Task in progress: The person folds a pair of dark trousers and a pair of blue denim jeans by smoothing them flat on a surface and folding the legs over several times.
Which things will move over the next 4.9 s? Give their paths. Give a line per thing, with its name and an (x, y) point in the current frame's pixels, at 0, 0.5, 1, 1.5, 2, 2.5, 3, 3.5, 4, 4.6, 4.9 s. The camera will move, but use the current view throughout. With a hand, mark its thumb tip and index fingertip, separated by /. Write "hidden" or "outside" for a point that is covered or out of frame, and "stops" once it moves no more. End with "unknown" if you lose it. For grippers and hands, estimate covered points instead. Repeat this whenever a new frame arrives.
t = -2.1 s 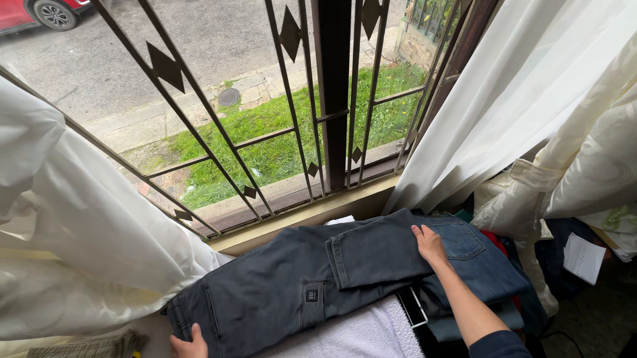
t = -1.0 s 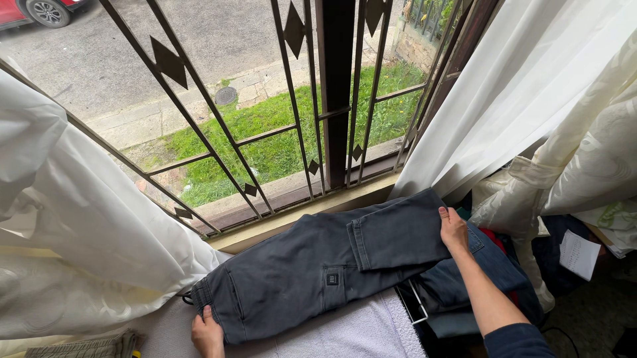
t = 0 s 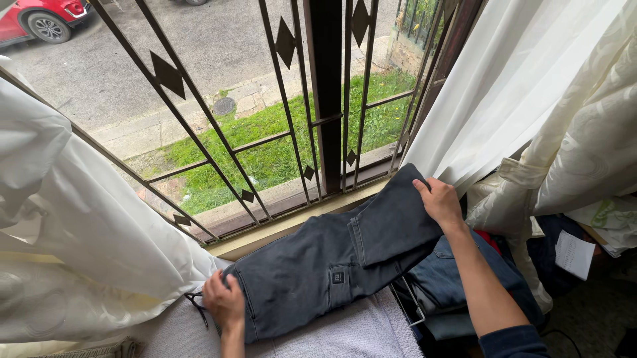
dark grey cargo trousers: (326, 261) (322, 266) (306, 272) (298, 276) (298, 275) (298, 273) (295, 276) (287, 280) (301, 274) (295, 275) (290, 276)
left hand: (227, 276)/(221, 270) (319, 225)/(313, 218) (409, 259)/(372, 210) (381, 236)/(355, 215) (354, 246)/(357, 218) (359, 222)/(346, 214) (353, 200)/(344, 209) (328, 204)/(321, 215) (299, 213)/(295, 224) (265, 233)/(263, 245) (250, 246)/(250, 257)
right hand: (415, 181)/(436, 196) (388, 179)/(398, 184) (367, 183)/(377, 178) (357, 188)/(370, 168) (365, 170)/(368, 178) (362, 163)/(362, 172) (367, 177)/(366, 175) (359, 224)/(358, 217) (339, 237)/(343, 222) (330, 245)/(333, 232) (323, 253)/(327, 237)

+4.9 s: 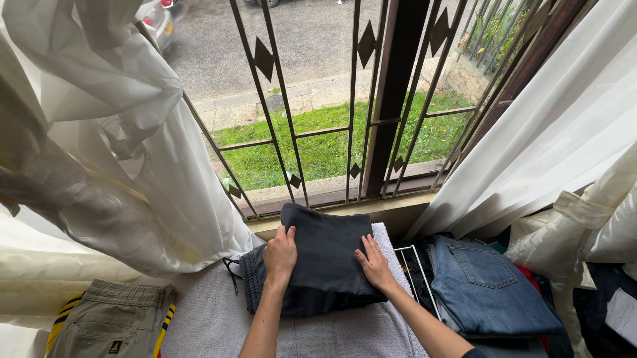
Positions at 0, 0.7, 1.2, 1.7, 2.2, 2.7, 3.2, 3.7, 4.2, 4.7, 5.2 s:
dark grey cargo trousers: (320, 264) (311, 267) (304, 268) (299, 270) (299, 269) (305, 271) (303, 270) (305, 270) (317, 265) (323, 260) (323, 260)
left hand: (291, 226)/(288, 237) (266, 254)/(264, 264) (254, 262)/(253, 273) (248, 269)/(248, 281) (252, 270)/(250, 284) (249, 271)/(248, 285) (245, 266)/(249, 281) (244, 262)/(251, 274) (257, 260)/(264, 272) (263, 260)/(269, 271) (268, 263)/(270, 274)
right hand: (355, 250)/(361, 237) (349, 260)/(356, 242) (342, 265)/(350, 245) (336, 273)/(343, 251) (336, 276)/(345, 253) (359, 248)/(360, 252) (356, 241)/(352, 256) (355, 240)/(353, 254) (364, 233)/(369, 249) (378, 235)/(376, 250) (379, 254)/(385, 272)

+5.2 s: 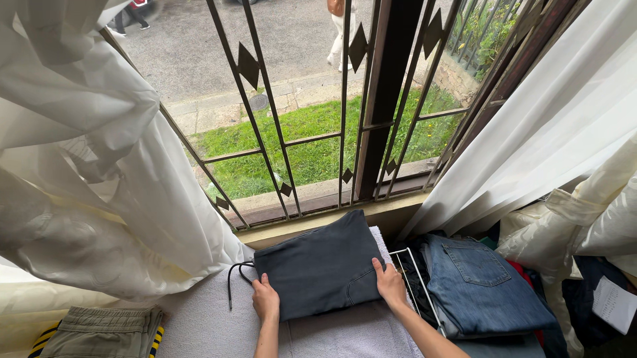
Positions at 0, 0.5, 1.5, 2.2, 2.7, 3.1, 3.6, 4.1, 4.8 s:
dark grey cargo trousers: (318, 266) (319, 268) (318, 269) (320, 268) (321, 268) (318, 271) (313, 270) (310, 266) (338, 260)
left hand: (262, 273)/(264, 284) (271, 269)/(262, 261) (319, 271)/(300, 253) (308, 267)/(285, 252) (295, 260)/(268, 248) (268, 267)/(248, 259) (265, 282)/(263, 290) (272, 268)/(266, 279) (295, 250)/(290, 247)
right hand: (375, 258)/(382, 275) (366, 257)/(376, 249) (327, 268)/(330, 240) (335, 251)/(346, 226) (340, 240)/(352, 219) (345, 235)/(360, 220) (343, 247)/(354, 231) (327, 256)/(334, 245) (299, 250)/(305, 237)

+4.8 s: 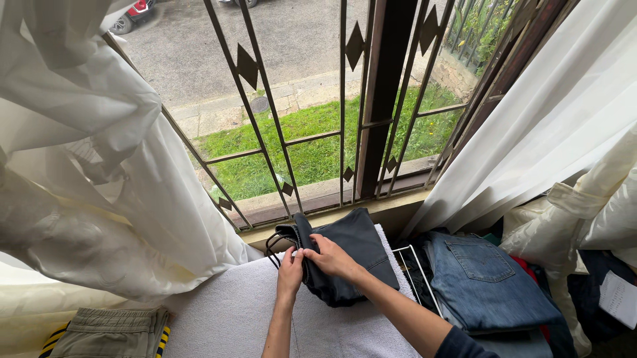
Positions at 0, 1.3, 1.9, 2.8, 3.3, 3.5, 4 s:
dark grey cargo trousers: (343, 259) (351, 259) (317, 253) (315, 256) (315, 263) (318, 265) (321, 264)
left hand: (300, 250)/(296, 247) (284, 256)/(287, 249) (289, 253)/(297, 246) (262, 264)/(265, 266) (269, 263)/(265, 271) (273, 262)/(268, 272) (276, 260)/(267, 269)
right hand: (305, 250)/(310, 236) (312, 217)/(325, 217) (296, 215)/(313, 209) (347, 207)/(348, 207) (358, 221)/(359, 220) (362, 224)/(363, 226) (368, 229)/(373, 230)

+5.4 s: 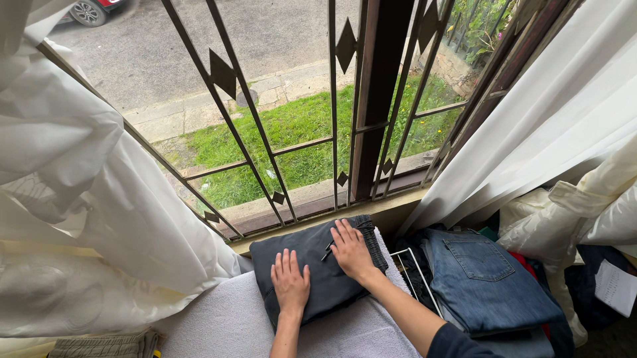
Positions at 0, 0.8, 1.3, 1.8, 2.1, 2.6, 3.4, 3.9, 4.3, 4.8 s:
dark grey cargo trousers: (317, 268) (316, 269) (314, 271) (314, 275) (315, 275) (311, 275) (301, 290) (290, 294) (280, 297) (272, 305)
left hand: (307, 266)/(293, 251) (294, 268)/(270, 259) (270, 275)/(252, 278) (268, 273)/(267, 281) (265, 274)/(262, 293) (254, 288)/(259, 295) (245, 308)/(257, 324) (229, 327)/(247, 333) (212, 339)/(234, 354) outside
right hand: (330, 246)/(331, 228) (339, 253)/(352, 228) (354, 245)/(375, 228) (352, 236)/(370, 236) (352, 237)/(371, 240) (354, 234)/(365, 237) (354, 232)/(364, 248) (341, 225)/(348, 238) (329, 214)/(337, 230) (323, 215)/(331, 230)

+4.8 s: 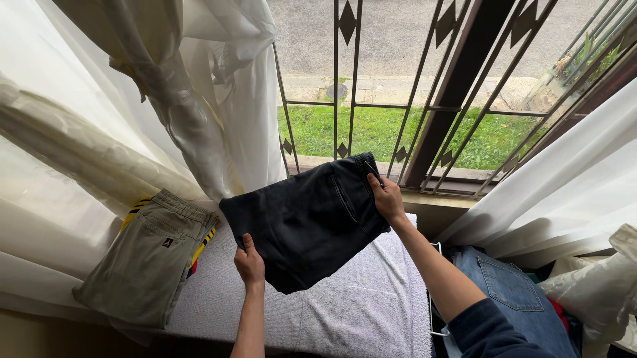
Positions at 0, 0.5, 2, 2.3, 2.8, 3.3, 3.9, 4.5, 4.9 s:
dark grey cargo trousers: (306, 223) (304, 227) (203, 244) (176, 251) (146, 254) (113, 248) (124, 252) (140, 257) (153, 260)
left hand: (244, 232)/(256, 251) (242, 243)/(255, 252) (128, 290)/(156, 303) (106, 307)/(136, 314) (66, 318)/(100, 325) (37, 310)/(75, 320) (51, 313)/(82, 318) (84, 315)/(107, 312) (104, 311)/(131, 317)
right hand: (370, 173)/(372, 190) (370, 178)/(375, 192) (259, 167)/(268, 181) (231, 171)/(242, 186) (194, 172)/(209, 184) (163, 162)/(174, 171) (162, 172)/(175, 181) (160, 185)/(174, 193) (167, 193)/(184, 200)

